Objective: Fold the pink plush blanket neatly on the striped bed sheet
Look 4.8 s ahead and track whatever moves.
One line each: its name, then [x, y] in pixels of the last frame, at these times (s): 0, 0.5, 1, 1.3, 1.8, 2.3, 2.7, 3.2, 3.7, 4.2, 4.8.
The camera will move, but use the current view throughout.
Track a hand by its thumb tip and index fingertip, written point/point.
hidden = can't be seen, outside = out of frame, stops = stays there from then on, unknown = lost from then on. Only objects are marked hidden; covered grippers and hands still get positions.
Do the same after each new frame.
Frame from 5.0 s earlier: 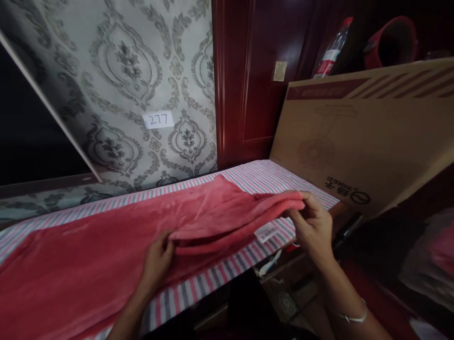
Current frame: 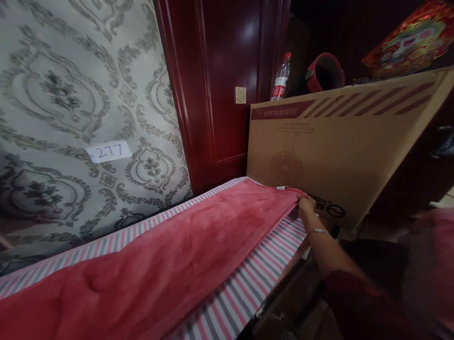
pink plush blanket: [152, 269] [173, 260] [191, 251] [207, 247] [224, 245] [232, 239] [239, 232] [243, 231] [219, 247] [202, 254] [182, 270]

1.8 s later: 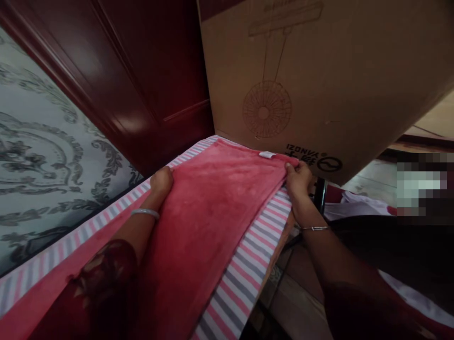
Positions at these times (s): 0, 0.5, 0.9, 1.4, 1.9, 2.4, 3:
pink plush blanket: [192, 241] [202, 228] [209, 218] [215, 214] [184, 246] [161, 266] [133, 299]
left hand: [172, 170]/[172, 173] [202, 156]/[198, 158] [206, 136]/[206, 138] [214, 143]/[211, 143] [187, 168]/[184, 170] [148, 186]/[148, 189] [127, 206]/[129, 210]
right hand: [287, 164]/[288, 163] [283, 163]/[284, 162] [290, 160]/[292, 158] [285, 161]/[290, 156] [281, 169]/[291, 153] [289, 169]/[297, 154] [287, 172]/[294, 158]

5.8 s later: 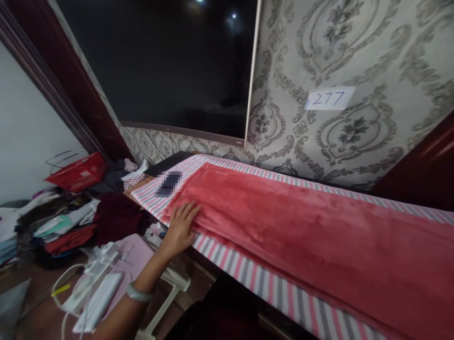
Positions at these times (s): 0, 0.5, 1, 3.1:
pink plush blanket: [340, 241] [316, 228] [316, 233] [320, 232]
left hand: [189, 228]/[198, 207] [175, 201]/[170, 209] [176, 192]/[172, 193] [175, 196]/[170, 200]

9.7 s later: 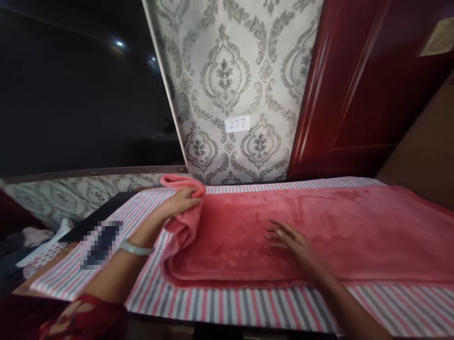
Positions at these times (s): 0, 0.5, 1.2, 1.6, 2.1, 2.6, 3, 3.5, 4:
pink plush blanket: hidden [318, 238] [319, 235] [316, 236] [311, 237] [323, 235] [298, 222] [282, 214] [238, 213]

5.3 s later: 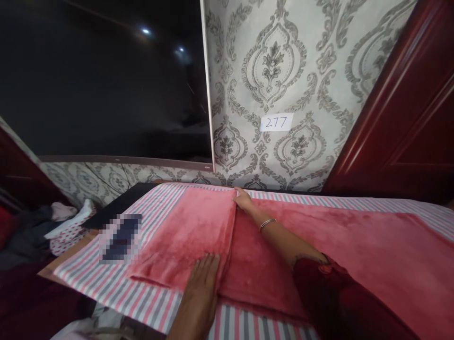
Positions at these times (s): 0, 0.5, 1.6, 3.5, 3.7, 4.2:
pink plush blanket: [298, 260] [294, 253] [293, 246] [285, 233] [299, 233] [329, 232]
left hand: [206, 290]/[217, 258] [202, 254]/[209, 236] [206, 196]/[202, 190] [279, 220]/[279, 208] [325, 231]/[320, 216] [351, 225]/[344, 215]
right hand: [232, 198]/[232, 186] [223, 205]/[227, 189] [217, 215]/[223, 200] outside outside outside

